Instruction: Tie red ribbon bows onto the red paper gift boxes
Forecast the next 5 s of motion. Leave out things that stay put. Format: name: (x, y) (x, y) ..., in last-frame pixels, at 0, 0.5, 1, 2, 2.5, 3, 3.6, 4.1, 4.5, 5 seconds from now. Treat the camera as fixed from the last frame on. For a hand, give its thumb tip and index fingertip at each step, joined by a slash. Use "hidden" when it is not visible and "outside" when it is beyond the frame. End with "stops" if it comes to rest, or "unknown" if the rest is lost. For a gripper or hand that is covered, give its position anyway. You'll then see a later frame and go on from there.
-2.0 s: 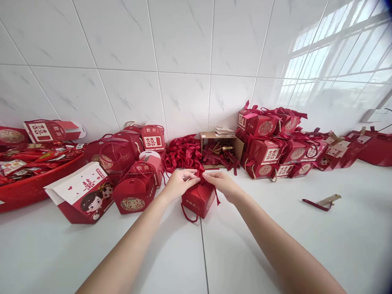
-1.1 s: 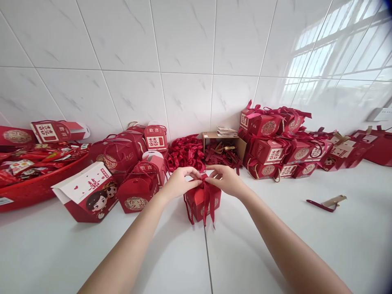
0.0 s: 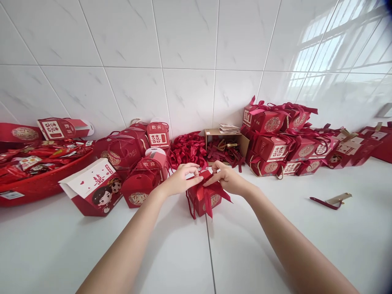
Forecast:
red gift box with ribbon bow: (205, 195) (205, 194) (205, 194) (206, 194) (207, 196) (207, 195) (208, 198) (190, 190) (182, 185) (181, 186)
white handwritten notebook: hidden hidden hidden hidden hidden (358, 193) (358, 193) (289, 232) (244, 234) (217, 249)
left hand: (203, 179)/(198, 183) (205, 173)/(204, 181) (203, 170)/(199, 180) (210, 173)/(203, 179) (212, 178)/(206, 180) (210, 176)/(205, 179) (213, 181)/(203, 184) (193, 174)/(184, 176) (183, 171)/(174, 173) (185, 170)/(177, 173)
right hand: (222, 179)/(203, 185) (221, 176)/(205, 183) (222, 178)/(203, 185) (214, 170)/(217, 170) (217, 167)/(222, 169) (213, 169)/(214, 173) (217, 169)/(218, 173) (251, 203)/(249, 198) (217, 253)/(208, 230) outside/(180, 268)

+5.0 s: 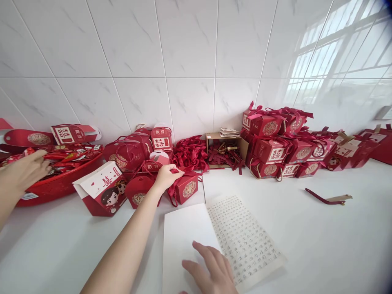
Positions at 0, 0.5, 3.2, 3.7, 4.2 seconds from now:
right hand: (181, 290)/(182, 263) (280, 252)/(284, 250) unknown

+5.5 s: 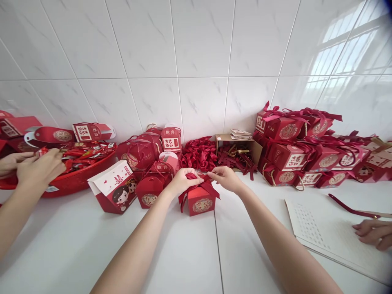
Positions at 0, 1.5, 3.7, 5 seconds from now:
red gift box with ribbon bow: (200, 196) (299, 128) (284, 127) (284, 127)
red gift box with rounded flaps and cord handle: (170, 163) (170, 163) (171, 168) (196, 195)
red gift box with gold emblem: (152, 189) (152, 189) (160, 194) (162, 194)
left hand: (205, 181)/(199, 182) (199, 171)/(199, 175) (175, 169)/(167, 162) (204, 182)/(212, 178)
right hand: (209, 173)/(213, 181) (287, 134)/(326, 123) (307, 132)/(305, 134) unknown

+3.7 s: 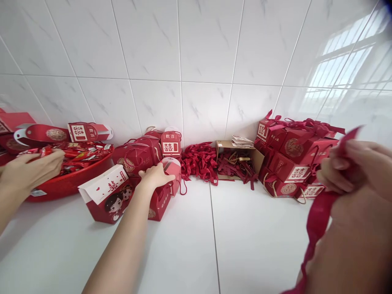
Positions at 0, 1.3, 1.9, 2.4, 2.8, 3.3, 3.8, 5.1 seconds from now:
red gift box with rounded flaps and cord handle: (170, 176) (197, 208) (197, 205) (195, 205) (201, 207) (198, 195) (228, 211) (230, 212)
long red ribbon: (320, 214) hidden (233, 234) (266, 181) (239, 206) (218, 202) (249, 202) (199, 180)
left hand: (174, 177)/(165, 169) (206, 195)/(213, 190) (207, 167)/(209, 168) (183, 192)/(180, 193) (190, 192)/(186, 193) (195, 169)/(182, 177) (219, 186)/(207, 193) (174, 169)/(173, 171)

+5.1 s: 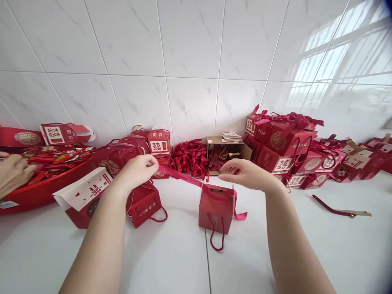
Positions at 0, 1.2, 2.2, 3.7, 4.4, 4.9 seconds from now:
red gift box with rounded flaps and cord handle: (216, 208) (214, 211) (211, 216) (211, 216) (211, 216) (210, 221)
long red ribbon: (187, 178) (198, 188) (187, 198) (209, 197) (210, 200) (209, 205)
left hand: (160, 169)/(160, 171) (204, 180)/(203, 186) (188, 199)/(179, 201) (198, 201)/(184, 197) (197, 201)/(186, 205) (191, 206)/(183, 209)
right hand: (220, 178)/(220, 176) (210, 201)/(213, 195) (215, 180)/(212, 179) (236, 209)/(234, 210) (241, 212)/(239, 211) (250, 224)/(249, 221)

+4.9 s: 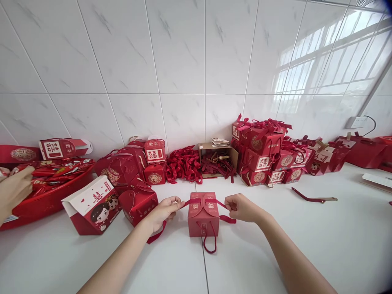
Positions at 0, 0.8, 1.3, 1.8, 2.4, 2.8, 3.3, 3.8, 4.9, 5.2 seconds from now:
red gift box with rounded flaps and cord handle: (203, 214) (201, 211) (202, 211) (202, 212) (202, 212) (202, 212) (202, 212) (202, 212) (203, 214) (203, 224)
long red ribbon: (202, 201) (198, 201) (197, 202) (201, 196) (201, 192) (204, 190) (202, 192) (200, 195) (201, 192) (201, 200)
left hand: (186, 202)/(180, 207) (187, 205)/(190, 208) (185, 209)/(190, 212) (181, 201)/(178, 203) (181, 208)/(183, 202) (170, 187)/(171, 181) (170, 162)/(166, 166) (172, 151)/(173, 153) (169, 136)/(170, 139) (189, 146)/(189, 148)
right hand: (237, 213)/(236, 211) (219, 212)/(208, 209) (228, 217)/(217, 218) (229, 206)/(226, 208) (224, 204)/(220, 192) (240, 175)/(237, 174) (236, 149)/(232, 151) (234, 139)/(233, 139) (235, 131)/(238, 134) (221, 140)/(224, 143)

